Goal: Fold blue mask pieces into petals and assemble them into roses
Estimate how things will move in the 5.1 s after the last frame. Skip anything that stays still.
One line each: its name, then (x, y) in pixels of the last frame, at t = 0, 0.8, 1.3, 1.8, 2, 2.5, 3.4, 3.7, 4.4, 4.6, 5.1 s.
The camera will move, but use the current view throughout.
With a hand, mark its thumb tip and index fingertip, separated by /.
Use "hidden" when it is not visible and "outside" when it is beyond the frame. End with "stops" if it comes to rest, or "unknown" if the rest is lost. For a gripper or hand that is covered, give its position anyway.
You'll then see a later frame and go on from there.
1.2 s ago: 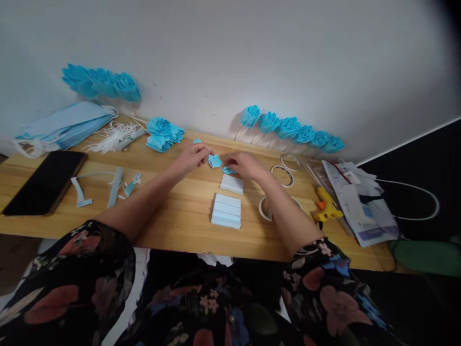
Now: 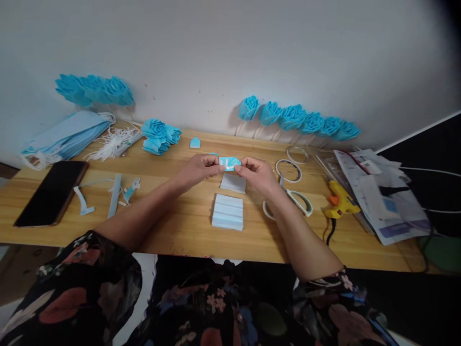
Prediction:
blue mask petal: (229, 163) (229, 154) (225, 156) (225, 157) (224, 157) (234, 153) (226, 156) (230, 157) (225, 170) (229, 165) (230, 160)
left hand: (226, 168)/(213, 174) (224, 163)/(221, 166) (225, 166)/(223, 166) (223, 167)/(223, 169) (223, 167)/(223, 169) (212, 155)/(212, 158) (178, 164)/(181, 157) (225, 152)/(222, 157) (227, 162)/(224, 156) (223, 157)/(220, 157) (226, 164)/(227, 163)
right hand: (233, 167)/(239, 173) (234, 164)/(231, 168) (230, 168)/(225, 170) (230, 169)/(224, 171) (230, 170)/(224, 171) (239, 160)/(235, 166) (234, 163)/(231, 168) (235, 163)/(232, 169) (229, 171)/(229, 173) (232, 166)/(232, 168) (234, 166)/(230, 167)

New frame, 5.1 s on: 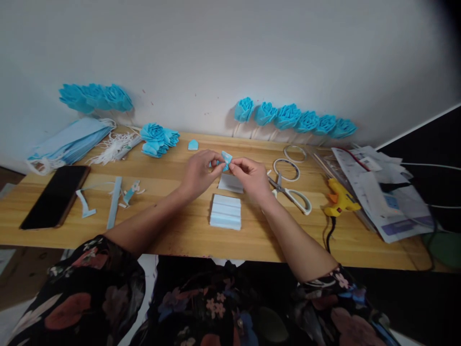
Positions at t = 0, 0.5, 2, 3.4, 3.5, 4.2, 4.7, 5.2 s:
left hand: (222, 164)/(223, 164) (222, 165)/(224, 165) (145, 183)/(142, 170) (218, 155)/(216, 160) (220, 157)/(217, 163) (223, 165)/(224, 167) stops

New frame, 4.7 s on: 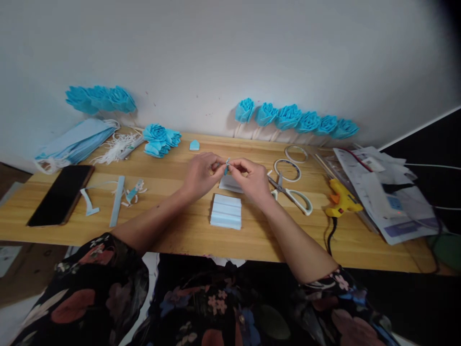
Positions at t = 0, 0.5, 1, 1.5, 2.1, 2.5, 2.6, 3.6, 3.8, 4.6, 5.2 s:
blue mask petal: (226, 167) (226, 168) (225, 167) (226, 172) (225, 168) (225, 168) (225, 168) (136, 116) (134, 129) (205, 145) (245, 145)
left hand: (223, 165)/(224, 168) (223, 165)/(224, 169) (219, 155)/(218, 160) (227, 165)/(222, 168) (223, 162)/(221, 165) (227, 165)/(225, 169) (227, 165)/(225, 169) (125, 104)/(121, 114) (126, 116)/(121, 127) (197, 140)/(196, 146) (202, 153)/(202, 158)
right hand: (230, 167)/(226, 168) (229, 167)/(226, 168) (231, 164)/(229, 166) (229, 167)/(229, 171) (236, 163)/(234, 165) (229, 168)/(228, 170) (230, 168)/(228, 170) (150, 182)/(156, 190) (145, 193)/(134, 184) (214, 146)/(212, 148) (252, 145)/(251, 144)

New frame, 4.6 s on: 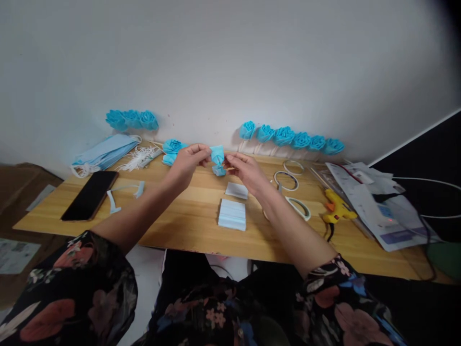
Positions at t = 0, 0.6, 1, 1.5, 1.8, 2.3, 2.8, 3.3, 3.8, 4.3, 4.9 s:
blue mask petal: (219, 170) (219, 170) (220, 171) (234, 178) (236, 179) (237, 177) (238, 181) stops
blue mask petal: (218, 155) (249, 156) (245, 172) (244, 173) (242, 174) (243, 171) (235, 167) (238, 168) (242, 169) (240, 167) (243, 170)
left hand: (212, 151)/(210, 156) (211, 163)/(211, 168) (213, 166)/(212, 171) (229, 172)/(226, 174) (236, 167)/(232, 175) (235, 175)/(230, 181) (231, 168)/(228, 175) (235, 170)/(230, 177) (236, 170)/(231, 179) (237, 173)/(231, 179) (239, 176)/(232, 181)
right hand: (225, 156)/(222, 158) (255, 156)/(253, 156) (251, 170)/(249, 170) (249, 172)/(246, 173) (248, 172)/(245, 174) (251, 169)/(249, 171) (242, 177)/(242, 162) (242, 177)/(240, 166) (242, 175)/(245, 175) (243, 175)/(243, 173) (240, 178)/(243, 180)

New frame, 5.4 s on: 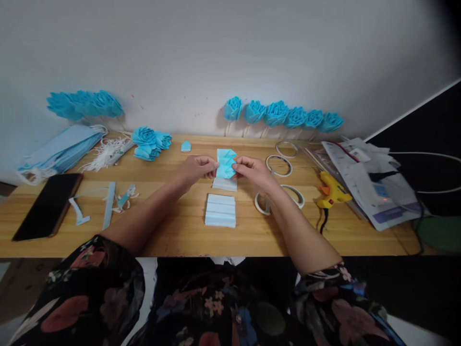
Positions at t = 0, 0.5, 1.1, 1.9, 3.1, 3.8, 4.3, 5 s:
blue mask petal: (225, 171) (222, 172) (214, 169) (207, 157) stops
blue mask petal: (186, 147) (186, 147) (181, 148) (202, 151) (222, 164) (223, 155) stops
left hand: (222, 164)/(214, 172) (220, 163)/(213, 172) (209, 158)/(208, 168) (208, 147)/(210, 153) (222, 164)/(215, 172) (221, 163)/(218, 167) (222, 167)/(220, 169) (221, 167)/(221, 169)
right hand: (230, 165)/(234, 170) (229, 165)/(230, 168) (187, 149)/(187, 148) (211, 156)/(215, 155) (229, 164)/(230, 169) (229, 162)/(229, 167) (226, 166)/(225, 169) (226, 166)/(225, 170)

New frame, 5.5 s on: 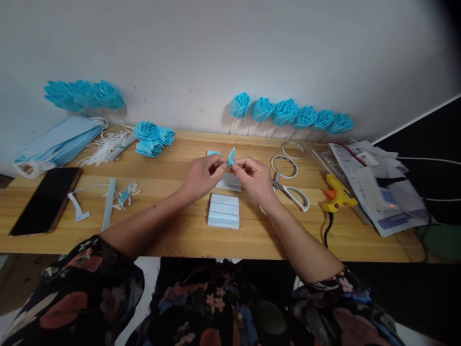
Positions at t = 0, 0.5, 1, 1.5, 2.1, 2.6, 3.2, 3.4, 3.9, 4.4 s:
left hand: (226, 165)/(225, 171) (230, 163)/(225, 165) (229, 170)/(225, 172) (225, 163)/(220, 166) (227, 167)/(226, 167) (225, 167)/(227, 169) (224, 169)/(226, 169) (224, 169)/(226, 170) (190, 153)/(190, 156) (144, 185)/(140, 172)

